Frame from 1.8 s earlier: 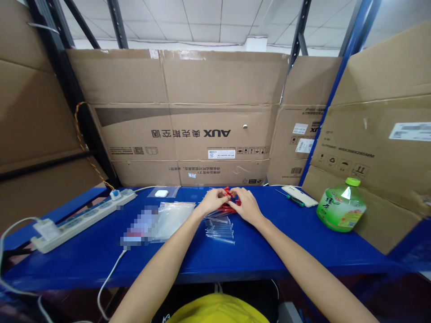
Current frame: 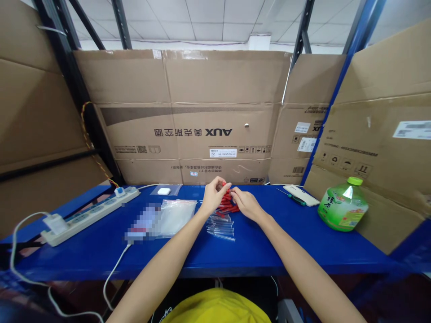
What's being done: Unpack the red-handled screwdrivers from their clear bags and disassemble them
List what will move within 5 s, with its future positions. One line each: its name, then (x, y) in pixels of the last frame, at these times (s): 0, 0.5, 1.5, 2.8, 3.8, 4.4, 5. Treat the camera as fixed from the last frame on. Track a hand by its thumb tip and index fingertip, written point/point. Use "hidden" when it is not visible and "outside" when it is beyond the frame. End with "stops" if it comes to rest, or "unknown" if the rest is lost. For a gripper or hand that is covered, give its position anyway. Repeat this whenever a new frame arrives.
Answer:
clear thin tube: (232, 191) (230, 190) (252, 180) (228, 197) (241, 198) (237, 188) (231, 190)
red rubber cap: (223, 185) (227, 187) (203, 169) (224, 189) hidden hidden hidden
red rubber cap: hidden (218, 216) (218, 216) (218, 216) (220, 215) (221, 182) (226, 188)
left hand: (230, 184)/(226, 187) (230, 185)/(223, 197) (198, 162)/(197, 176) (231, 196)/(227, 188) (223, 223)/(221, 218) (222, 180)/(224, 180) (228, 192)/(226, 196)
right hand: (233, 194)/(230, 195) (230, 195)/(232, 196) (253, 184)/(251, 187) (226, 200)/(226, 196) (238, 199)/(241, 198) (239, 193)/(236, 188) (232, 196)/(234, 198)

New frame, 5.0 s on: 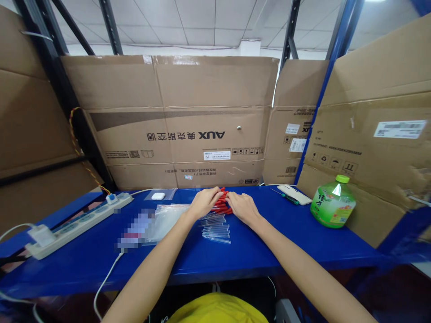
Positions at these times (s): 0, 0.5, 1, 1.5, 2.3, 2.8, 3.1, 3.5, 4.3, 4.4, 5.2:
clear thin tube: (226, 193) (226, 195) (227, 193) (227, 193) (227, 193) (226, 193) (220, 188) (219, 181) (223, 186) stops
left hand: (223, 194)/(221, 199) (222, 194)/(213, 204) (221, 191)/(210, 200) (221, 190)/(210, 199) (221, 189)/(209, 199) (223, 193)/(215, 201) (217, 189)/(215, 196) (213, 188)/(215, 191) (220, 194)/(219, 198) (221, 193)/(222, 197) (218, 192)/(219, 196)
right hand: (227, 198)/(229, 200) (226, 200)/(229, 203) (227, 199)/(230, 202) (227, 199)/(231, 202) (228, 199)/(232, 202) (226, 199)/(230, 201) (220, 191)/(224, 192) (224, 175)/(226, 181) (221, 181)/(222, 197) (222, 181)/(225, 195) (221, 182)/(220, 195)

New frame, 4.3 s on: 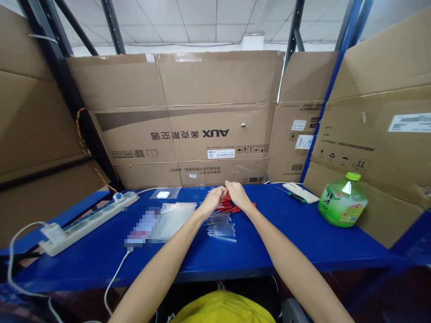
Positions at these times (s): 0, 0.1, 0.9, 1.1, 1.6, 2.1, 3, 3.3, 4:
clear thin tube: (227, 185) (228, 186) (226, 185) (226, 186) (233, 190) (222, 193) (203, 187) (210, 194) hidden
red rubber cap: (223, 189) (225, 190) (223, 188) (223, 189) (231, 193) (228, 190) (210, 185) (217, 190) hidden
clear thin tube: hidden hidden hidden hidden hidden hidden (217, 217) (220, 211) (235, 191)
left hand: (224, 192)/(224, 196) (226, 192)/(226, 196) (222, 191)/(224, 195) (224, 190)/(223, 196) (236, 197)/(232, 206) (228, 189)/(227, 199) (211, 184)/(209, 185) (218, 189)/(216, 192) (232, 194)/(233, 202)
right hand: (225, 180)/(226, 195) (227, 179)/(229, 194) (225, 181)/(224, 193) (226, 182)/(225, 195) (229, 184)/(237, 192) (266, 174)/(254, 181) (218, 220)/(218, 217) (221, 212)/(224, 209) (233, 191)/(234, 192)

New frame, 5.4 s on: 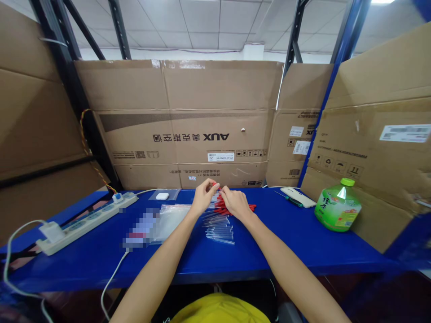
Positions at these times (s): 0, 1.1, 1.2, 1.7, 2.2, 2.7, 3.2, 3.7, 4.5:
clear thin tube: (220, 188) (160, 175) (182, 174) (205, 191) (211, 196) hidden hidden hidden hidden
red rubber cap: (214, 185) (168, 173) (190, 173) (212, 188) (217, 192) hidden hidden hidden hidden
clear thin tube: hidden hidden hidden hidden (221, 218) (237, 193) (251, 201) (233, 185) (222, 190)
red rubber cap: hidden hidden hidden hidden hidden hidden (233, 208) (211, 183) (215, 187)
left hand: (220, 185)/(217, 188) (174, 164)/(172, 172) (185, 168)/(182, 173) (213, 191)/(210, 190) (217, 195)/(218, 193) (235, 197)/(230, 197) (234, 212)/(232, 210) (217, 183)/(214, 184) (220, 185)/(218, 188)
right hand: (221, 193)/(223, 194) (237, 189)/(238, 192) (236, 189)/(238, 191) (221, 202)/(222, 203) (222, 219)/(224, 215) (236, 196)/(236, 196) (249, 202)/(250, 202) (243, 186)/(241, 187) (223, 194)/(225, 195)

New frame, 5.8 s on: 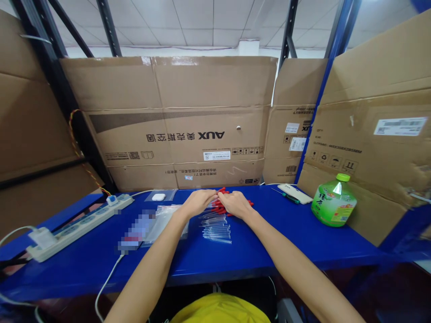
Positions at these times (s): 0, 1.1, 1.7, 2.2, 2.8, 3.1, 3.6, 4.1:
clear thin tube: (219, 193) (216, 181) (221, 192) (222, 191) (224, 191) (225, 193) (223, 191) (227, 192)
red rubber cap: (215, 193) (204, 185) (218, 193) (218, 194) (221, 192) (220, 194) (220, 194) (223, 194)
left hand: (217, 197)/(216, 202) (205, 184)/(203, 193) (220, 197)/(222, 200) (218, 198)/(223, 200) (221, 199)/(224, 204) (222, 200)/(222, 206) (220, 199)/(221, 203) (225, 197)/(224, 204)
right hand: (222, 199)/(220, 198) (229, 190)/(227, 187) (220, 194)/(222, 205) (220, 192)/(222, 199) (223, 190)/(224, 203) (221, 193)/(226, 202) (222, 190)/(222, 204) (226, 188)/(230, 202)

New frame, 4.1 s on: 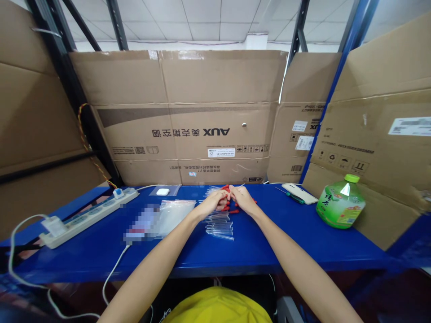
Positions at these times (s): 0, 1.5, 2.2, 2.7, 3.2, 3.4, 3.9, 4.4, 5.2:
clear thin tube: (230, 189) (232, 187) (229, 187) (230, 187) (230, 186) (230, 186) (237, 181) (233, 184) (232, 191)
left hand: (228, 194)/(227, 201) (228, 191)/(229, 199) (227, 195)/(234, 196) (230, 195)/(227, 201) (229, 195)/(228, 198) (229, 196)/(226, 199) (231, 192)/(229, 198) (227, 197)/(228, 198) (233, 199)/(229, 206)

